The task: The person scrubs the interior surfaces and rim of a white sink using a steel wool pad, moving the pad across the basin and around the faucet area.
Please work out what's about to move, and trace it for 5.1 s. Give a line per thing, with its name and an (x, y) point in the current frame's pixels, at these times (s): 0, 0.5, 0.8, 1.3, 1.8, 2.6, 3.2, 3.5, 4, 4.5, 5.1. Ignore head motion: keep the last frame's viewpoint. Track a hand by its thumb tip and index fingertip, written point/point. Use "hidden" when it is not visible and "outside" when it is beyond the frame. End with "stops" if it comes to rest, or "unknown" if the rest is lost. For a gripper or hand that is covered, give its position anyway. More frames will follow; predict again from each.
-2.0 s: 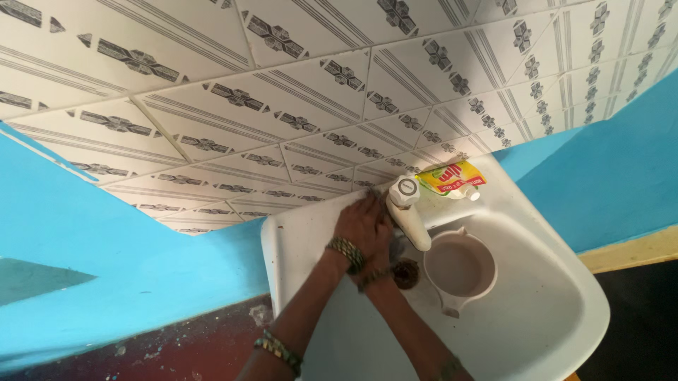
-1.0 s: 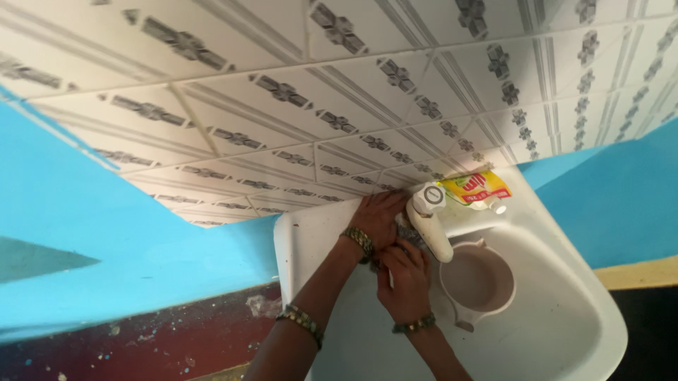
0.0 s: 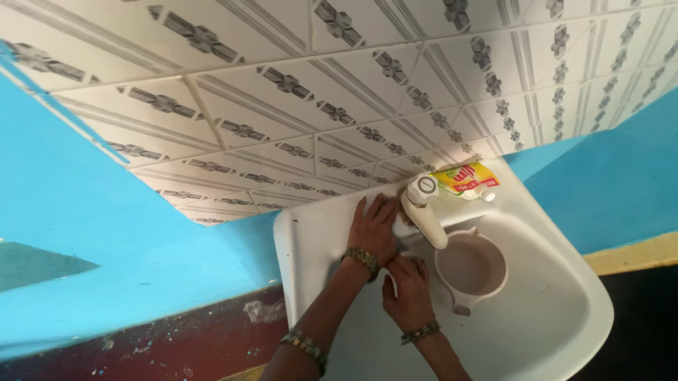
grey steel wool pad: (400, 248) (394, 252) (390, 255) (346, 230) (307, 229) (290, 230) (317, 211) (346, 216) (364, 219) (364, 233) (373, 248)
left hand: (390, 231)/(395, 201) (389, 240)/(386, 210) (387, 219)/(385, 194) (343, 225)/(340, 206) (309, 237)/(301, 211) (296, 238)/(271, 214) (324, 240)/(313, 209) (345, 227)/(337, 201) (360, 235)/(358, 207) (356, 247)/(361, 220) (362, 271)/(373, 261)
right hand: (389, 280)/(382, 265) (393, 280)/(386, 264) (391, 258)/(393, 242) (355, 237)/(355, 217) (321, 242)/(312, 222) (305, 237)/(294, 222) (329, 226)/(321, 208) (358, 219)/(352, 202) (372, 222)/(369, 205) (363, 243)/(372, 225) (349, 263)/(328, 267)

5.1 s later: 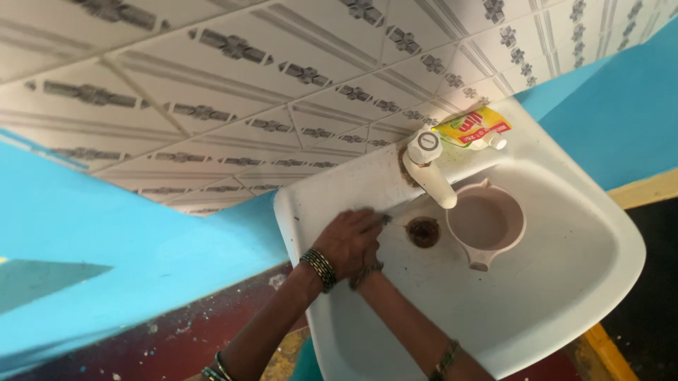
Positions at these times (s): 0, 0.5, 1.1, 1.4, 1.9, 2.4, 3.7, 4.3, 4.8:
grey steel wool pad: (381, 220) (367, 225) (351, 265) (344, 292) (346, 304) (371, 248) (393, 327) (402, 349) (481, 295)
left hand: (366, 248)/(377, 236) (357, 219)/(359, 192) (358, 225)/(363, 193) (352, 226)/(357, 189) (353, 226)/(363, 189) (344, 235)/(367, 188) (375, 286)/(368, 285) (412, 300)/(407, 291) (455, 230)/(426, 222)
right hand: (357, 239)/(337, 244) (405, 200)/(383, 189) (343, 261)/(355, 237) (343, 286)/(341, 275) (349, 285)/(336, 249) (374, 261)/(376, 241) (377, 326)/(365, 304) (391, 346)/(386, 327) (469, 291)/(463, 266)

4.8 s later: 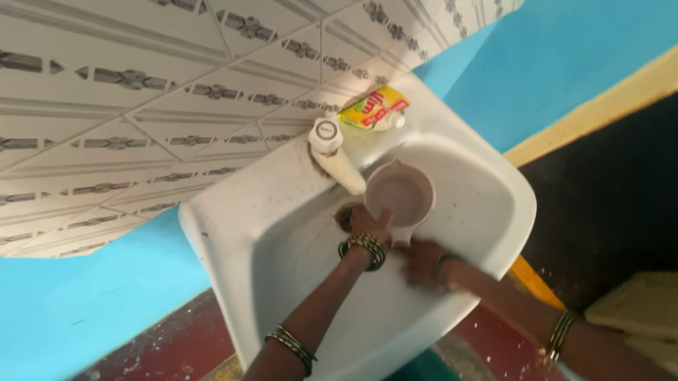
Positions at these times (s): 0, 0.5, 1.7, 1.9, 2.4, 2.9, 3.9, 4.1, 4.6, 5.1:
grey steel wool pad: (420, 265) (413, 263) (485, 198) (445, 187) (471, 179) (482, 143) (490, 129) (521, 164) (466, 234) (443, 240)
pale pink plastic mug: (399, 197) (358, 227) (352, 236) stops
left hand: (389, 209)/(363, 206) (326, 236)/(322, 208) (447, 230)/(431, 200) (472, 218)/(450, 195) (517, 193)/(464, 175) (532, 179)/(501, 140) (518, 171)/(502, 134) (558, 215)/(548, 178) (534, 259)/(508, 216) (467, 258)/(445, 251)
right hand: (408, 263)/(402, 241) (424, 279)/(405, 267) (442, 221)/(436, 189) (459, 213)/(437, 191) (499, 205)/(475, 180) (488, 186)/(479, 154) (479, 164)/(480, 141) (519, 196)/(512, 181) (493, 247)/(481, 239) (434, 264)/(431, 251)

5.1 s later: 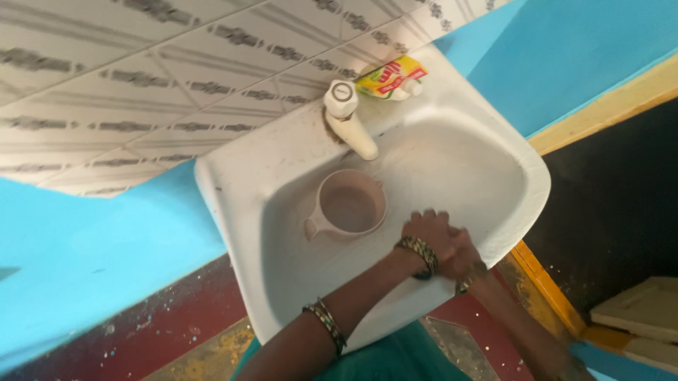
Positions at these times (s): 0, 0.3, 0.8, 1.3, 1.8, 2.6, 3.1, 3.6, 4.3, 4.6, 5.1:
grey steel wool pad: (444, 214) (418, 217) (390, 221) stops
left hand: (464, 234)/(443, 227) (399, 186)/(385, 178) (332, 182)/(342, 186) (314, 61)/(325, 49) (318, 95)/(336, 87) (328, 106)/(343, 88) (344, 122)/(331, 110) (349, 190)/(354, 190) (338, 82)/(352, 79) (312, 88)/(324, 81) (309, 102)/(324, 94)
right hand: (431, 239)/(429, 226) (370, 198)/(370, 185) (364, 178)/(350, 180) (328, 52)/(325, 61) (318, 77)/(322, 89) (359, 128)/(361, 97) (356, 148)/(353, 119) (376, 193)/(359, 194) (378, 72)/(390, 87) (319, 79)/(325, 84) (315, 84)/(321, 100)

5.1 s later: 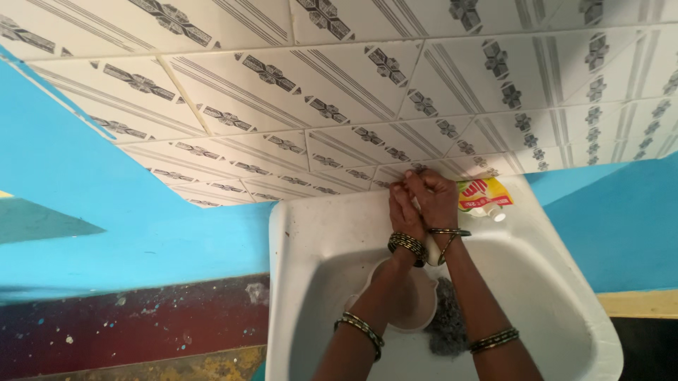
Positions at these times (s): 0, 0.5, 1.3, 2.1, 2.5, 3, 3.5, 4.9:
pale pink plastic mug: (409, 298) (409, 298) (409, 298) (409, 298) (409, 298) (409, 298) (409, 298) (402, 264)
left hand: (398, 186)/(409, 182) (417, 202)/(416, 191) (390, 273)/(391, 262) (372, 215)/(380, 210) (364, 226)/(365, 197) (365, 230)/(361, 198) (361, 235)/(362, 205) (378, 245)/(395, 218)
right hand: (411, 175)/(410, 189) (421, 197)/(429, 192) (400, 294)/(394, 283) (396, 203)/(402, 222) (371, 210)/(376, 197) (371, 223)/(371, 197) (402, 311)/(411, 282) (420, 278)/(416, 255)

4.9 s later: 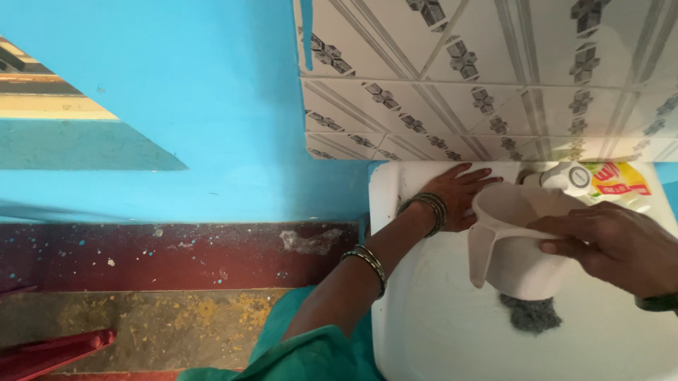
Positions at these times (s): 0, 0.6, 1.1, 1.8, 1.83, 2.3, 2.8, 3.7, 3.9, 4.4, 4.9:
pale pink plastic mug: (523, 235) (507, 247) (492, 260) (488, 266) stops
left hand: (477, 216)/(497, 191) (467, 204)/(451, 165) (464, 211)/(470, 182) (462, 212)/(472, 186) (462, 212)/(472, 186) (459, 223)/(449, 216) (441, 199)/(459, 184) (414, 203)/(435, 194) (425, 221)/(448, 197) (467, 229)/(480, 212) (499, 268)/(489, 262)
right hand: (544, 251)/(535, 228) (529, 280)/(518, 256) (486, 288)/(481, 284) (485, 247)/(472, 242) (488, 249)/(475, 243) (465, 161)/(477, 180) (456, 196)/(453, 192) (358, 202)/(374, 193) (360, 218)/(377, 206) (441, 255)/(446, 239) (482, 239)/(474, 232)

